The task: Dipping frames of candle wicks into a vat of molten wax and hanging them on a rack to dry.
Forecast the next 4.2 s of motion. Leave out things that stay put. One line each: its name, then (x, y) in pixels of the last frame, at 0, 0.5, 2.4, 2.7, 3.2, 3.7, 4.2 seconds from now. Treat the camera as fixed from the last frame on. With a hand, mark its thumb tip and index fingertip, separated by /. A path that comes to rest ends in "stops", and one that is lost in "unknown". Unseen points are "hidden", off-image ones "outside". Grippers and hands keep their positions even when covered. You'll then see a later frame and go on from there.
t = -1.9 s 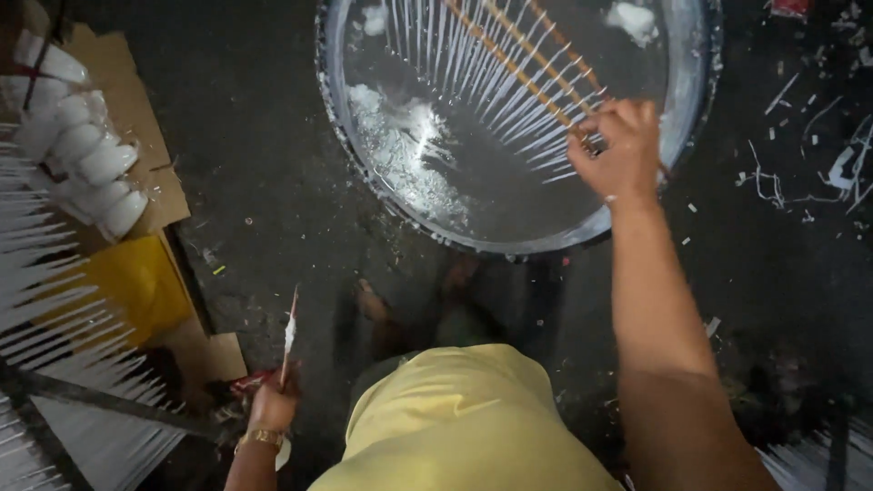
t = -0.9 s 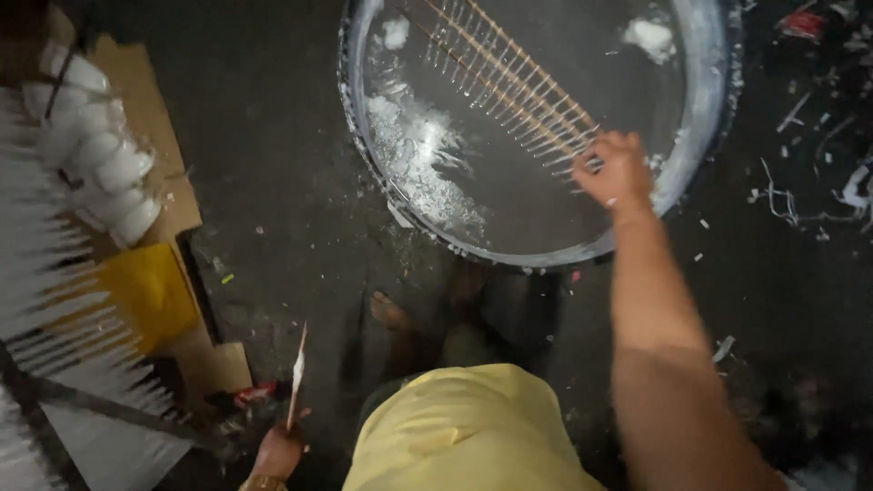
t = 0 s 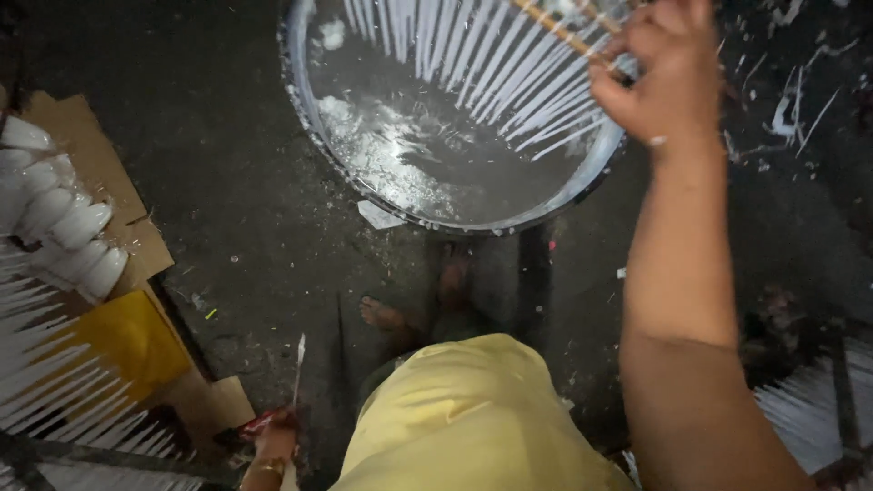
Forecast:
bunch of wooden rods with wicks: (505, 41) (455, 63) outside outside (457, 48) (454, 60) (502, 14)
wax-coated wooden stick: (296, 393) (318, 407) (313, 375) (303, 376) (330, 386) (314, 404) (291, 372)
left hand: (294, 441)/(291, 432) (313, 448)/(313, 453) (312, 410)/(316, 411) (305, 413)/(306, 400) (327, 428)/(333, 405) (331, 450)/(341, 428) (298, 412)/(299, 392)
right hand: (602, 60)/(609, 53) (522, 121)/(529, 118) outside (612, 10)/(619, 2) (536, 113)/(539, 110) (519, 121)/(524, 118) (597, 59)/(604, 51)

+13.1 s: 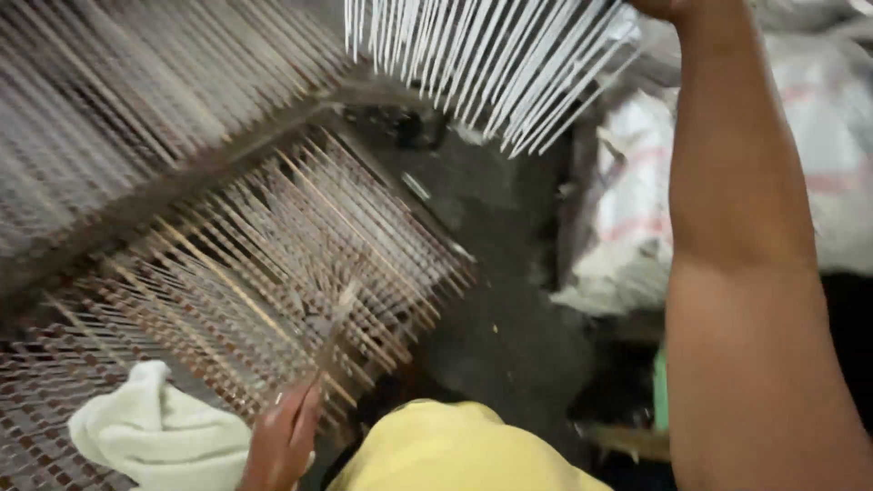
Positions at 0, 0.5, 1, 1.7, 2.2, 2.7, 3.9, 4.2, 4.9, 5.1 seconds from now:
bunch of wooden rods with wicks: hidden (624, 274) (582, 486) outside outside outside hidden hidden hidden hidden
wax-coated wooden stick: (327, 348) (577, 404) outside outside outside outside outside hidden hidden hidden
left hand: (314, 401)/(321, 383) (507, 439)/(526, 419) outside outside outside outside outside unknown

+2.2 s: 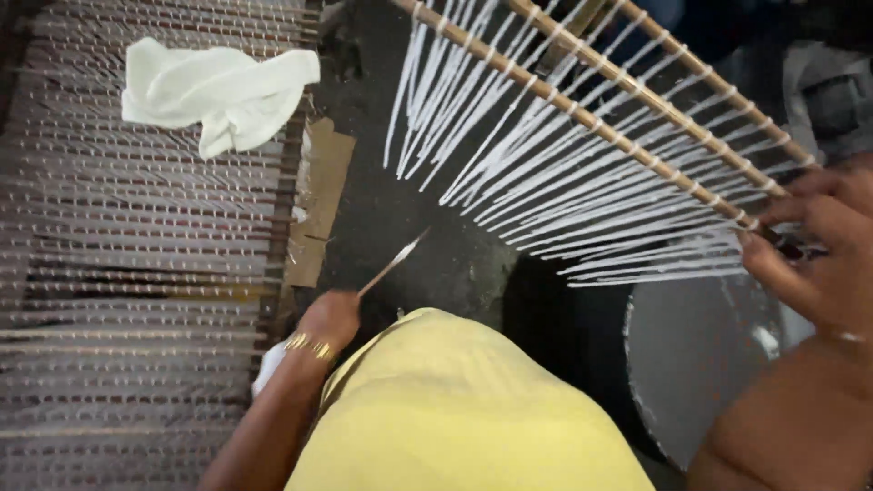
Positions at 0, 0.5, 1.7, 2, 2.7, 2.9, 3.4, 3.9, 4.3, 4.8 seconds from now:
bunch of wooden rods with wicks: (600, 123) (686, 309) outside outside outside outside outside outside (832, 406) (772, 351)
wax-coated wooden stick: (379, 276) (393, 419) (427, 489) outside outside outside outside (701, 372) (474, 371) (439, 461)
left hand: (351, 305)/(353, 314) (401, 423)/(408, 396) outside outside outside outside outside (764, 351)/(735, 344) (491, 384)/(473, 397) (455, 489)/(445, 483)
right hand: (744, 234)/(764, 219) (822, 434)/(841, 431) outside outside outside outside outside outside outside (806, 420)/(815, 420)

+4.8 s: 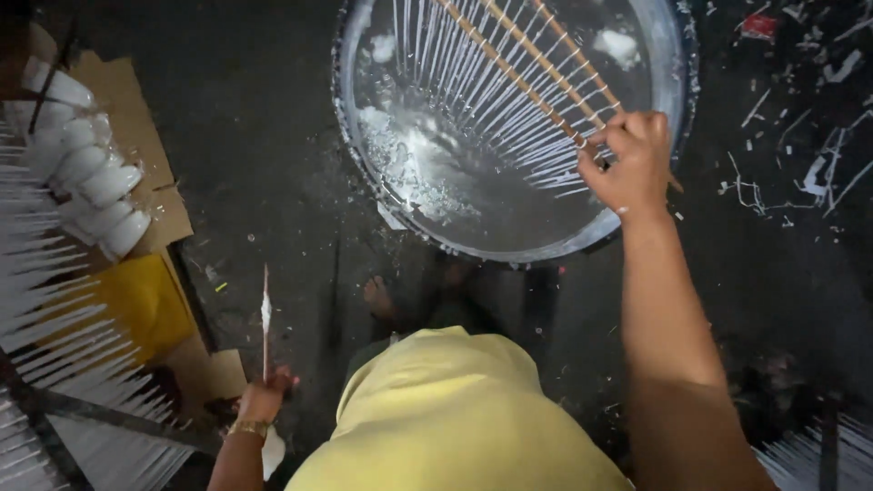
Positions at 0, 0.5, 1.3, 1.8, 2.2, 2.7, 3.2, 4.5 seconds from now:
bunch of wooden rods with wicks: (511, 75) (481, 81) (522, 73) (588, 21) outside (523, 68) (484, 86) (558, 44)
wax-coated wooden stick: (265, 357) (306, 372) (247, 370) (272, 370) (269, 356) (257, 348) (278, 368) (529, 181)
left hand: (287, 374)/(289, 370) (327, 386)/(336, 380) (270, 388)/(283, 382) (301, 394)/(308, 374) (298, 385)/(303, 366) (283, 380)/(292, 356) (304, 392)/(318, 378) (489, 219)/(499, 190)
right hand: (586, 149)/(591, 144) (544, 166)/(550, 162) (603, 123)/(604, 124) (681, 46)/(685, 40) (728, 39)/(741, 27) (616, 135)/(621, 131) (548, 162)/(553, 155) (646, 119)/(653, 110)

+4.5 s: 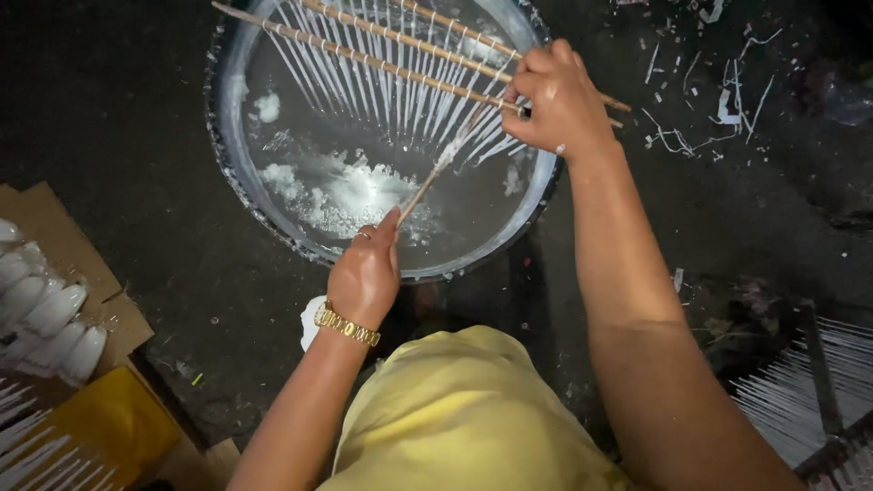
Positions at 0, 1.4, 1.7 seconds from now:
bunch of wooden rods with wicks: (402, 61) (374, 115) (380, 117)
wax-coated wooden stick: (420, 194) (257, 414) (225, 439)
left hand: (393, 241)/(395, 210) (265, 446)/(262, 437) (236, 470)/(238, 460)
right hand: (508, 106)/(510, 96) (445, 169)/(448, 165) (456, 161)/(458, 159)

